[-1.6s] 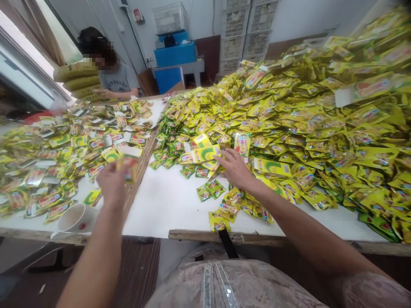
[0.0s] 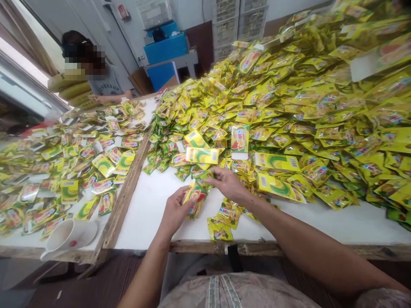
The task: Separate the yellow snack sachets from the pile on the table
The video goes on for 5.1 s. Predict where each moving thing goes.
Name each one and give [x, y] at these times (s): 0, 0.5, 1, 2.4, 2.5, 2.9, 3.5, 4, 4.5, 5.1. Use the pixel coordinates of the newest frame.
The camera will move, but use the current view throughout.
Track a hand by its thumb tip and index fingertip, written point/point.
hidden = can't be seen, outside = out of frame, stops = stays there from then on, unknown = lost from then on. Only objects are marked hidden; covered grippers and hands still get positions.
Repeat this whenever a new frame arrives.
yellow-green snack box: [193, 200] [188, 207] [194, 207] [182, 193] [180, 194] [88, 169] hidden hidden hidden hidden
yellow-green snack box: [202, 156] [202, 156] [202, 156] [202, 156] [202, 156] [198, 156] [173, 193] [179, 203] [182, 212] [180, 212]
green snack sachet: [205, 181] [197, 188] hidden hidden hidden hidden hidden hidden hidden hidden
yellow snack sachet: [229, 215] [229, 214] [203, 183] hidden hidden hidden hidden hidden hidden hidden
green snack sachet: hidden hidden hidden hidden hidden [197, 189] [195, 191] [193, 181] [190, 188] [187, 195]
left hand: [196, 198]/[194, 188] [191, 200]/[187, 190] [195, 200]/[191, 189] [184, 193]/[185, 186] [183, 194]/[183, 187] [114, 173]/[94, 170] [175, 192]/[173, 187] [177, 205]/[178, 195] [180, 203]/[181, 194] [179, 205]/[178, 196]
right hand: [203, 179]/[208, 181] [223, 213]/[220, 199] [205, 180]/[209, 177] [189, 191]/[188, 175] [187, 192]/[186, 178] [197, 165]/[197, 149] [189, 185]/[189, 184] [192, 181]/[199, 179] [193, 191]/[197, 186] [202, 205]/[204, 194]

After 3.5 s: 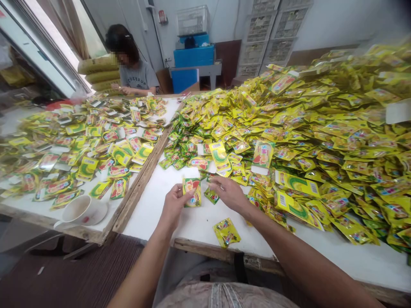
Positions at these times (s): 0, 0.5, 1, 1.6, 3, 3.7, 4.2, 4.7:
yellow-green snack box: [191, 192] [195, 203] [198, 212] [196, 211] [203, 213] [195, 214] [168, 182] hidden
yellow-green snack box: [219, 155] [219, 155] [219, 155] [219, 155] [219, 155] [219, 155] [219, 155] [183, 174]
green snack sachet: [212, 194] [213, 185] [210, 190] [206, 196] hidden hidden hidden hidden
yellow snack sachet: [227, 232] [227, 232] [227, 232] [227, 232] [215, 198] [202, 201] hidden hidden
left hand: [196, 191]/[192, 186] [196, 204]/[195, 195] [200, 203]/[198, 195] [199, 204]/[195, 196] [202, 206]/[203, 199] [200, 197]/[202, 194] [173, 181]/[166, 173] [177, 190]/[166, 171]
right hand: [208, 187]/[206, 186] [213, 184]/[219, 184] [213, 194]/[216, 190] [219, 210]/[221, 199] [213, 198]/[218, 201] [201, 204]/[204, 196] [200, 174]/[200, 165] [192, 183]/[189, 166]

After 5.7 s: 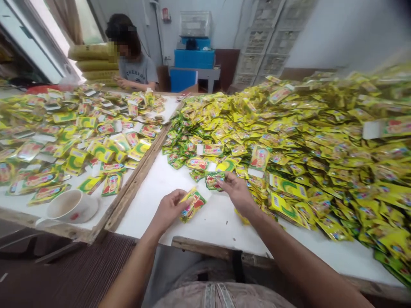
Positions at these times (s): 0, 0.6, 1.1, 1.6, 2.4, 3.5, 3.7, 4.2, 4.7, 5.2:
yellow-green snack box: [192, 204] [218, 213] [212, 209] [211, 211] [217, 207] hidden hidden hidden hidden hidden
yellow-green snack box: hidden hidden hidden hidden hidden [267, 202] [228, 218] [216, 204] [201, 190] [214, 212]
green snack sachet: [214, 181] [233, 196] [223, 194] hidden hidden hidden hidden hidden hidden hidden
yellow snack sachet: hidden [251, 216] [244, 211] [236, 187] [227, 192] hidden hidden hidden hidden hidden
green snack sachet: hidden hidden hidden [252, 206] [252, 206] [252, 206] [249, 204] [244, 200] [242, 197] [226, 193]
left hand: [192, 201]/[189, 198] [220, 207]/[213, 202] [218, 202]/[210, 195] [214, 202]/[208, 194] [218, 201]/[212, 192] unknown
right hand: [215, 182]/[212, 179] [232, 196]/[244, 199] [245, 211]/[247, 204] [236, 186]/[238, 186] [229, 195]/[227, 192] [283, 214]/[270, 202] [252, 217]/[234, 208] [243, 203]/[243, 202] [240, 194]/[242, 198] [221, 192]/[225, 197]

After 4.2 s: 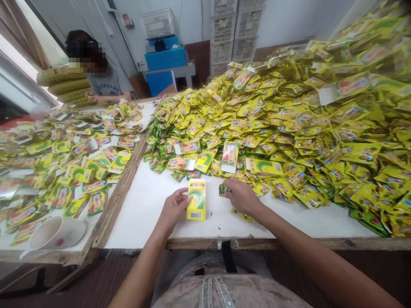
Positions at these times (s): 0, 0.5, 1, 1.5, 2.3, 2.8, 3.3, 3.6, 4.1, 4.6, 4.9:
yellow-green snack box: [196, 199] [183, 188] [193, 207] [182, 206] [185, 211] [189, 210] [187, 209] [187, 210] [92, 164] hidden hidden
yellow-green snack box: [230, 157] [230, 157] [230, 157] [230, 157] [230, 157] [230, 157] [230, 157] [230, 157] [234, 164] [194, 206] [184, 206]
green snack sachet: [224, 189] [218, 187] [203, 186] [190, 188] hidden hidden hidden hidden hidden hidden hidden
yellow snack sachet: hidden hidden hidden [214, 173] [199, 187] [198, 192] hidden hidden hidden hidden hidden
left hand: [193, 196]/[190, 190] [186, 197]/[183, 184] [192, 199]/[191, 194] [182, 196]/[181, 193] [185, 201]/[184, 196] [191, 203]/[189, 194] [190, 201]/[188, 193] [190, 199]/[191, 194] [122, 160]/[87, 154] [194, 216]/[189, 194] [197, 216]/[183, 200]
right hand: [225, 192]/[225, 191] [216, 185]/[221, 188] [198, 187]/[204, 190] [212, 176]/[214, 177] [199, 183]/[208, 185] [196, 193]/[194, 191] [195, 195]/[191, 188] [192, 199]/[190, 183] [231, 171]/[238, 156] [214, 185]/[208, 173] [225, 171]/[224, 169]

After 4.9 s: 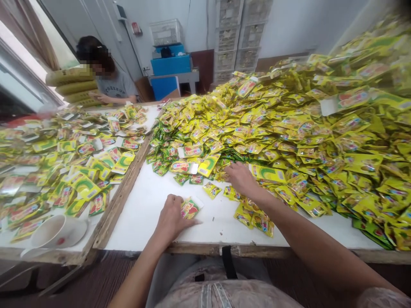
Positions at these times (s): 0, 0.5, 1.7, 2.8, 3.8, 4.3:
yellow-green snack box: [189, 210] [185, 215] [173, 215] [179, 213] [182, 214] [183, 212]
yellow snack sachet: [222, 175] [196, 192] hidden hidden hidden hidden
left hand: [199, 221]/[185, 204] [187, 203]/[184, 201] [182, 206]/[180, 201] [184, 204]/[183, 196] [188, 204]/[186, 197] [188, 204]/[186, 197]
right hand: [228, 176]/[226, 175] [198, 190]/[199, 193] [191, 194]/[189, 196] [192, 197]/[192, 199] [195, 205]/[197, 194] [191, 207]/[190, 198]

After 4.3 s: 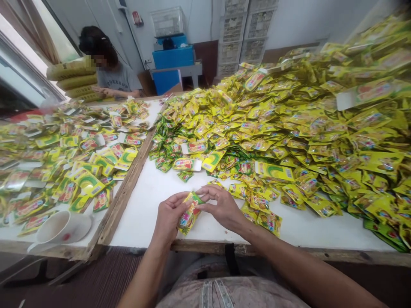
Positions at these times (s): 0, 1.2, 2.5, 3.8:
yellow-green snack box: [213, 160] [211, 162] [185, 205] [189, 212]
green snack sachet: hidden hidden [218, 170] [201, 196]
left hand: [193, 203]/[190, 195] [121, 153]/[84, 143] [186, 200]/[182, 198] [190, 201]/[190, 199]
right hand: [195, 206]/[195, 196] [222, 164]/[209, 157] [215, 173]/[211, 167] [210, 175]/[212, 171]

